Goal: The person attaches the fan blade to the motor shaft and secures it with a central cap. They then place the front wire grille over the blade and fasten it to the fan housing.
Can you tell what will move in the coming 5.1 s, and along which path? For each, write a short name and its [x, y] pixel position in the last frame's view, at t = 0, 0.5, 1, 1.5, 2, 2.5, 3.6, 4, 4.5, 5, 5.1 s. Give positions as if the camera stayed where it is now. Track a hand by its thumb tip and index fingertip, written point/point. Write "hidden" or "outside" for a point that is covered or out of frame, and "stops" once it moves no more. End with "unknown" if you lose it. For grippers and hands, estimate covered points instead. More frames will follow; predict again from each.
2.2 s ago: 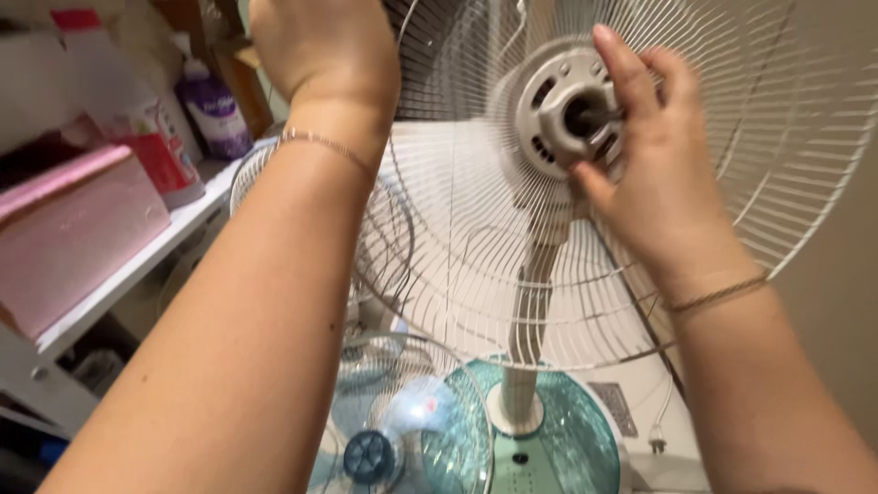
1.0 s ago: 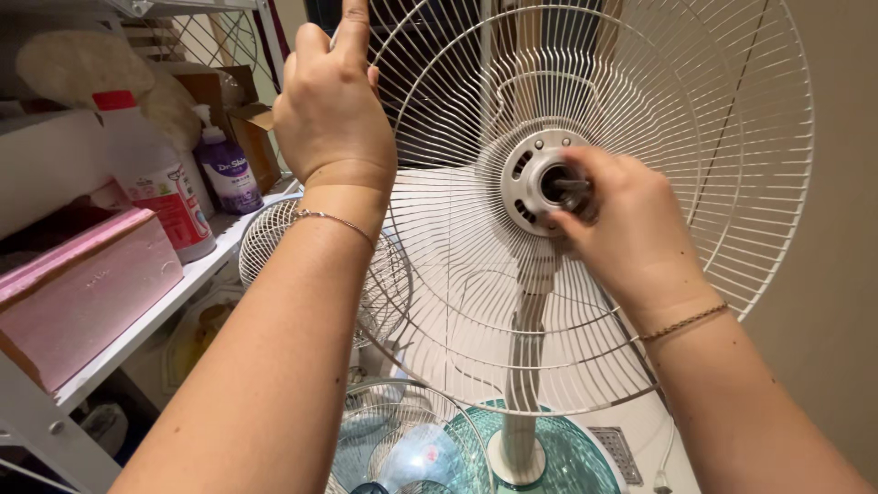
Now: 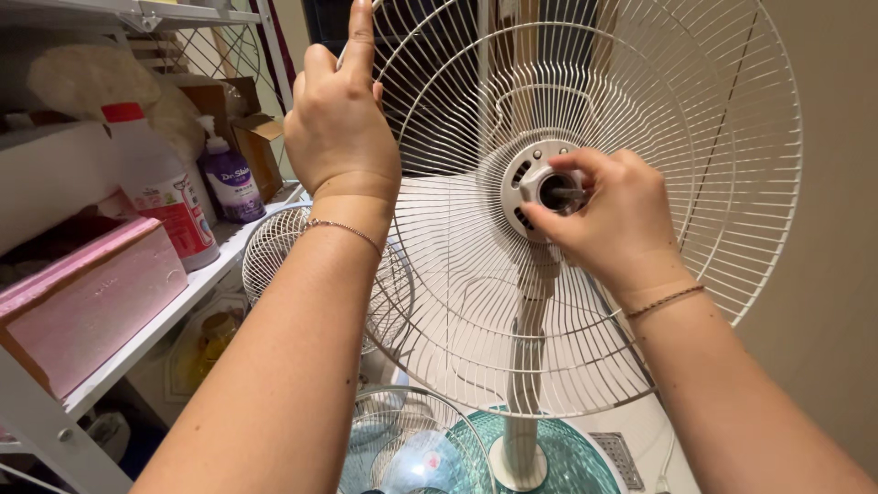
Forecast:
left hand: [371, 89]/outside [370, 92]/outside [370, 89]/[365, 31] [371, 89]/[366, 49] [368, 91]/[358, 10] [365, 90]/[355, 3] [395, 102]/[358, 18] [402, 186]/[383, 139] [366, 356]/[370, 338] [357, 441]/[358, 425] [357, 448]/[360, 433]
right hand: [531, 208]/[559, 167] [520, 213]/[572, 164] [536, 237]/[533, 163] [517, 211]/[573, 166] [511, 192]/[575, 165] [509, 187]/[577, 163] [512, 214]/[595, 159] [520, 247]/[616, 200] [380, 413]/[376, 368] [354, 479]/[349, 448] [352, 489]/[348, 456]

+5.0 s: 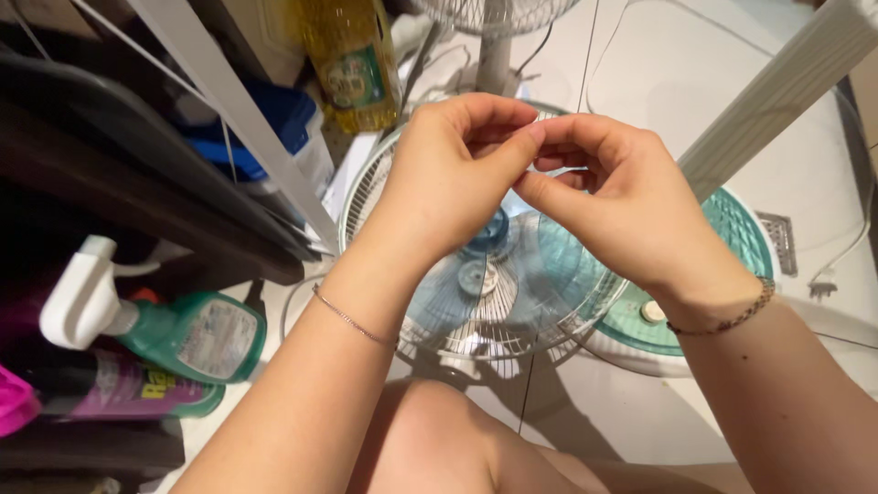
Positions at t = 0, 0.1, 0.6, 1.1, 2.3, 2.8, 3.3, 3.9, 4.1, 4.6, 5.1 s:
translucent blue fan blade: [487, 233] [487, 233] [487, 233] [487, 233] [497, 248] [503, 216] [432, 91] hidden hidden hidden hidden
left hand: [539, 137]/[534, 122] [529, 151]/[526, 136] [503, 207]/[498, 191] [506, 221]/[499, 209] [518, 204]/[512, 192] [539, 171]/[531, 153] [535, 79]/[510, 32] unknown
right hand: [526, 183]/[519, 147] [516, 197]/[510, 160] [495, 255]/[487, 225] [493, 314]/[494, 296] [496, 281]/[519, 242] [500, 256]/[524, 221] [483, 189]/[517, 118] [404, 247]/[419, 107] unknown

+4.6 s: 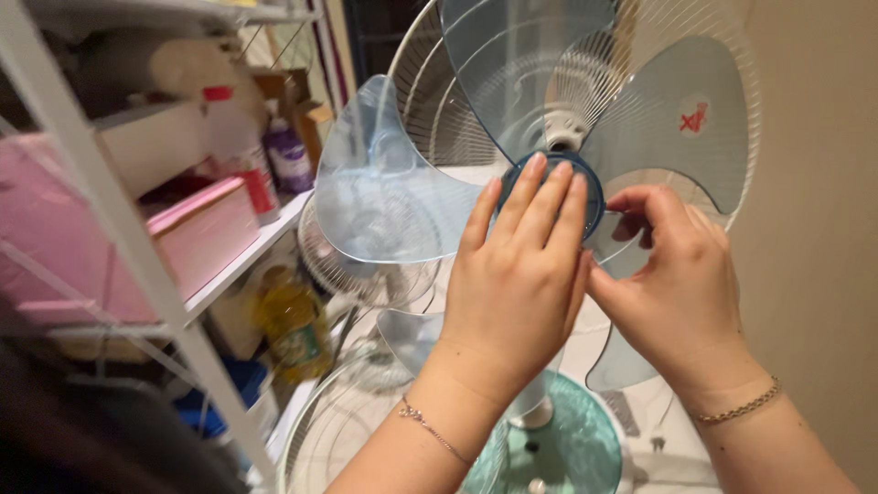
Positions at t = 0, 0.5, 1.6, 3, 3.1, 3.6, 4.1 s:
translucent blue fan blade: [551, 199] [585, 176] [578, 169] [613, 154] [616, 158] stops
left hand: [581, 253]/[577, 182] [610, 225]/[601, 162] [590, 232]/[590, 169] [601, 230]/[612, 155] [602, 229]/[613, 156] [602, 225]/[615, 159] [601, 238]/[612, 167]
right hand: [578, 253]/[612, 210] [608, 221]/[634, 180] [593, 228]/[592, 148] [607, 186]/[629, 115] [607, 186]/[629, 114] [603, 198]/[622, 119] [597, 214]/[612, 130]

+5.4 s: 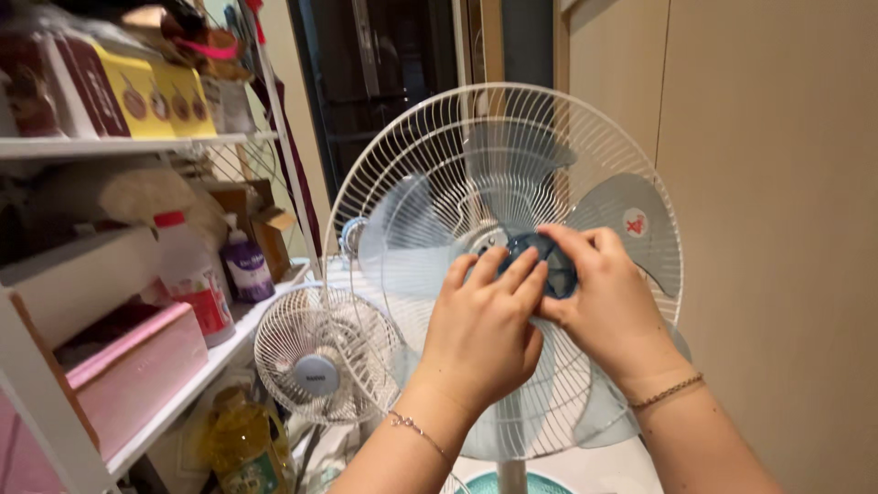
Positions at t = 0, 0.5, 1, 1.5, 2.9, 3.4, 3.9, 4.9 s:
left hand: [529, 323]/[536, 265] [515, 326]/[524, 270] [518, 332]/[523, 274] [519, 333]/[520, 274] [512, 325]/[515, 267] [515, 305]/[525, 260] [510, 303]/[525, 263] [512, 318]/[521, 259]
right hand: [534, 295]/[544, 227] [529, 315]/[538, 233] [523, 311]/[536, 235] [527, 317]/[534, 236] [519, 296]/[546, 230] [518, 290]/[563, 243] [521, 288]/[568, 249] [518, 266]/[565, 247]

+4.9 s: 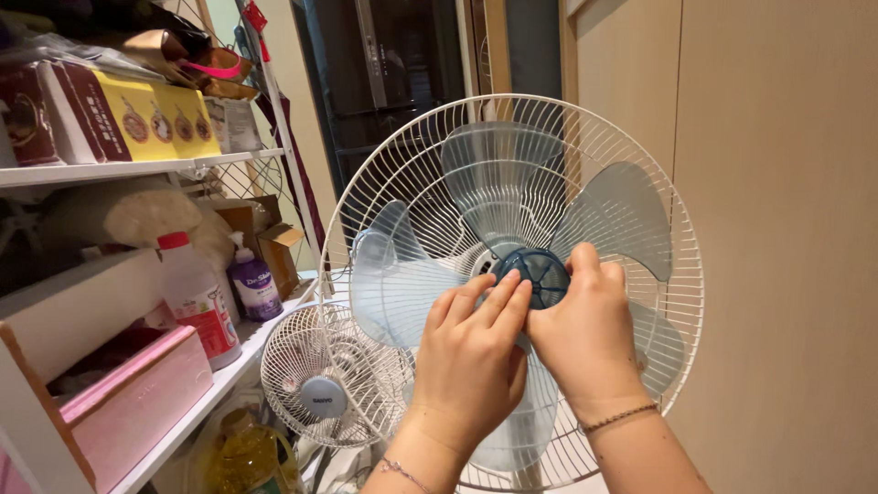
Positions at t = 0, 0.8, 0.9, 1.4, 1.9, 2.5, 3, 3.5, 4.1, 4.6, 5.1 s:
translucent blue fan blade: [531, 281] [537, 298] [539, 301] [530, 290] [525, 284] [537, 281] stops
left hand: [513, 347]/[521, 285] [511, 340]/[496, 300] [508, 328]/[486, 280] [514, 297]/[509, 262] [537, 326]/[538, 291] [533, 318]/[541, 288] [443, 413]/[433, 367] outside/[310, 475] outside outside outside
right hand: [520, 289]/[568, 269] [519, 325]/[571, 270] [519, 330]/[549, 268] [531, 325]/[531, 263] [544, 323]/[541, 279] [533, 365]/[539, 314] [453, 446]/[463, 372] outside/[365, 477] outside outside outside

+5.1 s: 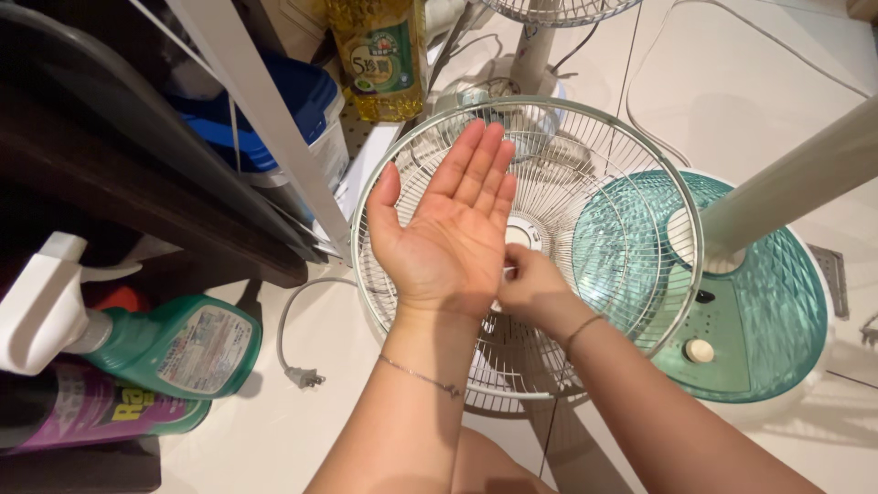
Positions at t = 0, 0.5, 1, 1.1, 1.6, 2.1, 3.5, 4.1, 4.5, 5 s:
white round blade cap: [502, 291] [557, 262] outside hidden hidden hidden hidden hidden hidden hidden
left hand: [385, 168]/[480, 123] [375, 178]/[464, 136] [435, 60]/outside outside unknown
right hand: [484, 281]/[487, 262] [474, 292]/[488, 272] [689, 164]/[749, 15] outside unknown

